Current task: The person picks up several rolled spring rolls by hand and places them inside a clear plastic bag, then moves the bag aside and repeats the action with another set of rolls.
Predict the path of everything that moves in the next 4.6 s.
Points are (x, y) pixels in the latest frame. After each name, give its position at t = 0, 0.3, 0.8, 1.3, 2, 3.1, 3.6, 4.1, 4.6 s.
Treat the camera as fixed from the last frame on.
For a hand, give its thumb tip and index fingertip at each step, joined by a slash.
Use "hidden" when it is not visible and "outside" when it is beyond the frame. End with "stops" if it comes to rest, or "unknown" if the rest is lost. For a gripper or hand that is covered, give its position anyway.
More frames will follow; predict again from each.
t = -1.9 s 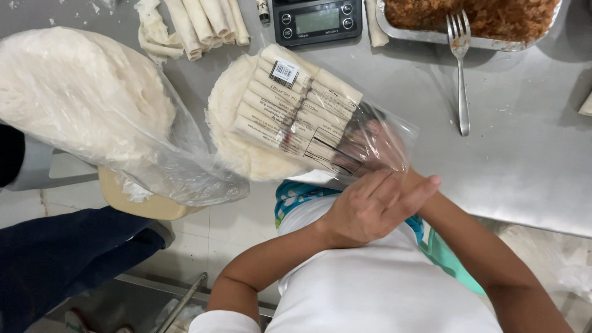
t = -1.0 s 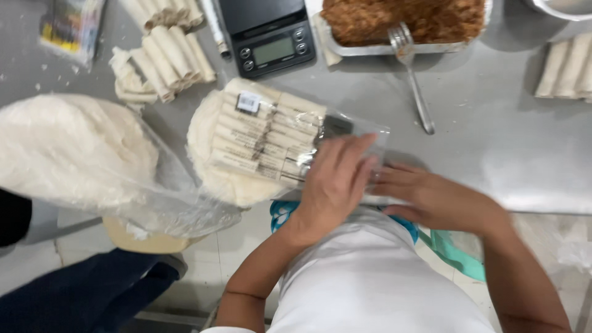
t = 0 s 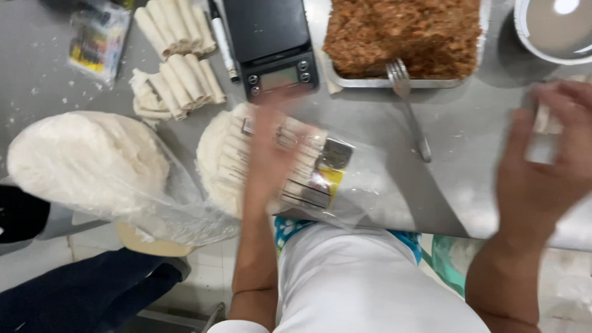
crumpled wrapper scraps: (148, 97) (148, 97) (148, 97) (288, 100) (360, 116) (166, 118) stops
bunch of spring rolls: (187, 83) (187, 83) (161, 91) (432, 134) (454, 155) (481, 174) (498, 173) (518, 194) (513, 194)
left hand: (309, 135)/(296, 97) (201, 121)/(138, 55) (178, 105)/(135, 71) (409, 144)/(436, 105) (337, 122)/(352, 122) (468, 182)/(474, 153) (490, 205)/(495, 158) (438, 158)/(444, 126) (475, 198)/(501, 168)
right hand: (490, 98)/(493, 92) (230, 121)/(203, 71) (194, 103)/(154, 68) (402, 164)/(448, 120) (482, 160)/(505, 128) (492, 187)/(508, 151) (489, 187)/(522, 154) (513, 173)/(507, 154) (492, 180)/(499, 153)

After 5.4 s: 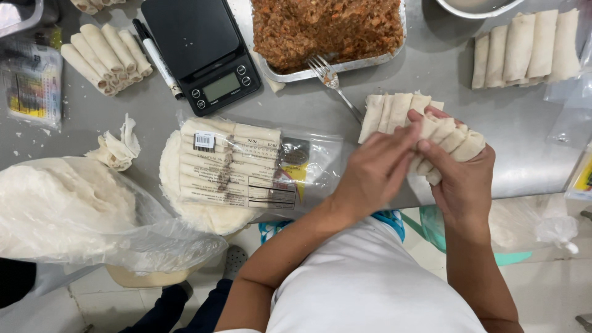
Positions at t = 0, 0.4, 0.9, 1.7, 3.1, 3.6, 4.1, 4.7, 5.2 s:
clear printed plastic bag: (255, 166) (255, 166) (255, 166) (255, 166) (245, 166) (238, 173) (230, 175) (234, 164) (247, 157)
bunch of spring rolls: (448, 146) (439, 146) (437, 145) (428, 137) (401, 179) (330, 176) (263, 178) (223, 160) (235, 160)
left hand: (415, 154)/(418, 124) (379, 132)/(369, 103) (400, 156)/(400, 126) (398, 135)/(395, 105) (305, 194)/(304, 188) (316, 205)/(309, 201) (310, 204)/(314, 197) (277, 179)/(256, 152) (282, 160)/(262, 127)
right hand: (422, 138)/(432, 113) (421, 136)/(428, 117) (415, 144)/(424, 112) (427, 134)/(441, 112) (424, 197)/(418, 148) (344, 196)/(350, 152) (285, 183)/(279, 146) (268, 175)/(261, 140) (285, 177)/(277, 159)

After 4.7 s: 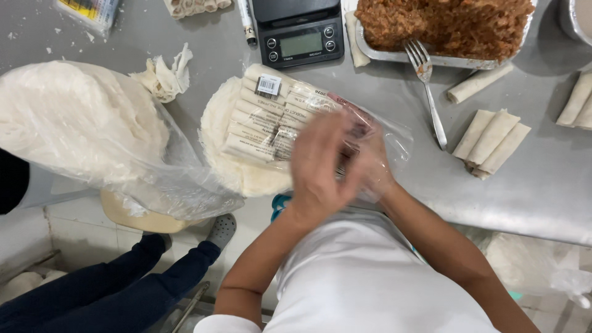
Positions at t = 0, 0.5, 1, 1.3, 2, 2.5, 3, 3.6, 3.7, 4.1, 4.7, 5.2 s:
bunch of spring rolls: (301, 120) (307, 124) (311, 127) (311, 127) (311, 127) (311, 127) hidden hidden hidden hidden hidden hidden
pair of spring rolls: (488, 139) (488, 139) (508, 132) (513, 141) (491, 138) (472, 156) (402, 186) (377, 160) (362, 182) (334, 170) (322, 173) (311, 165)
left hand: (365, 155)/(348, 121) (357, 138)/(350, 98) (504, 151)/(508, 113) (490, 146)/(498, 106) (480, 156)/(483, 117) (446, 173)/(464, 141) (369, 185)/(392, 171) (362, 208)/(388, 190) (363, 210)/(393, 196) (361, 211)/(400, 206) (359, 210)/(396, 202) (366, 209)/(407, 204)
right hand: (341, 149)/(342, 112) (343, 158)/(341, 136) (508, 146)/(526, 127) (526, 155)/(553, 131) (484, 147)/(512, 117) (470, 173)/(485, 113) (410, 191)/(403, 170) (383, 172)/(381, 148) (372, 189)/(367, 168) (348, 174)/(341, 154) (344, 187)/(342, 177) (322, 172)/(335, 171)

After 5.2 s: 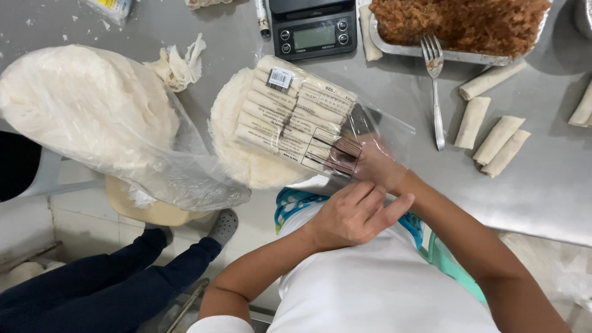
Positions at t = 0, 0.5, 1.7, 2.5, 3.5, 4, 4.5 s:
bunch of spring rolls: (208, 3) (208, 3) (208, 3) (208, 3) (208, 3) (208, 3) outside
handful of spring rolls: (501, 145) (501, 145) (542, 153) (544, 165) (541, 140) (524, 149) (537, 141)
left hand: (374, 198)/(417, 192) (379, 177)/(388, 155) (541, 157)/(556, 130) (507, 143)/(525, 103) (516, 127)/(525, 94) (478, 145)/(492, 115) outside
right hand: (329, 164)/(342, 164) (345, 175)/(341, 158) (548, 161)/(573, 129) (540, 143)/(544, 128) (549, 130)/(552, 117) (515, 137)/(524, 120) (534, 126)/(542, 115)

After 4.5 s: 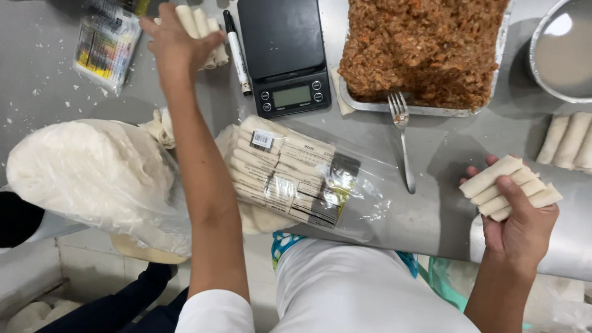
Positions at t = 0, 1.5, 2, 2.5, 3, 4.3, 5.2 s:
bunch of spring rolls: (196, 37) (490, 177) (475, 162) stops
handful of spring rolls: (509, 188) (562, 231) (537, 206) (536, 211) (534, 215) (391, 196) (350, 178)
left hand: (219, 28)/(170, 7) (500, 183)/(506, 140) (497, 195)/(506, 167) (487, 175)/(495, 146) (506, 206)/(515, 178) (385, 219)/(382, 213) (379, 199)/(374, 169)
right hand: (502, 178)/(510, 163) (542, 215)/(551, 198) (521, 197)/(535, 179) (532, 203)/(545, 184) (518, 213)/(531, 189) (398, 220)/(409, 181) (390, 203)/(384, 172)

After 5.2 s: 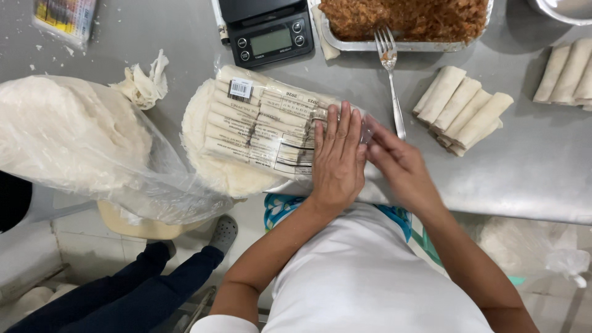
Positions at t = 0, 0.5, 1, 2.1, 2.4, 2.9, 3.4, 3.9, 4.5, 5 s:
clear printed plastic bag: (282, 128) (295, 133) (290, 127) (290, 127) (287, 125) (286, 129) (284, 128) (291, 129) (298, 127) (298, 127)
bunch of spring rolls: (462, 109) (462, 109) (468, 109) (459, 110) (459, 110) (459, 110) (459, 110) (459, 110) (473, 110) (475, 91)
pair of spring rolls: hidden hidden hidden (444, 187) (381, 184) (341, 182) (323, 178) hidden hidden hidden
pair of spring rolls: hidden hidden hidden (477, 122) (477, 122) (477, 122) (477, 122) (477, 122) (498, 132) (507, 124)
left hand: (362, 143)/(357, 110) (285, 113)/(258, 85) (446, 107)/(447, 74) (421, 208)/(446, 169) (349, 184)/(357, 162) (348, 205)/(365, 194) (347, 205)/(367, 193) (379, 180)/(398, 153) (459, 113)/(467, 76) (495, 152)/(506, 103)
right hand: (375, 148)/(369, 116) (340, 162)/(321, 158) (478, 113)/(505, 93) (452, 192)/(441, 164) (397, 189)/(388, 168) (359, 200)/(356, 172) (356, 175)/(361, 176) (369, 166)/(365, 166) (502, 134)/(530, 106) (509, 137)/(527, 104)

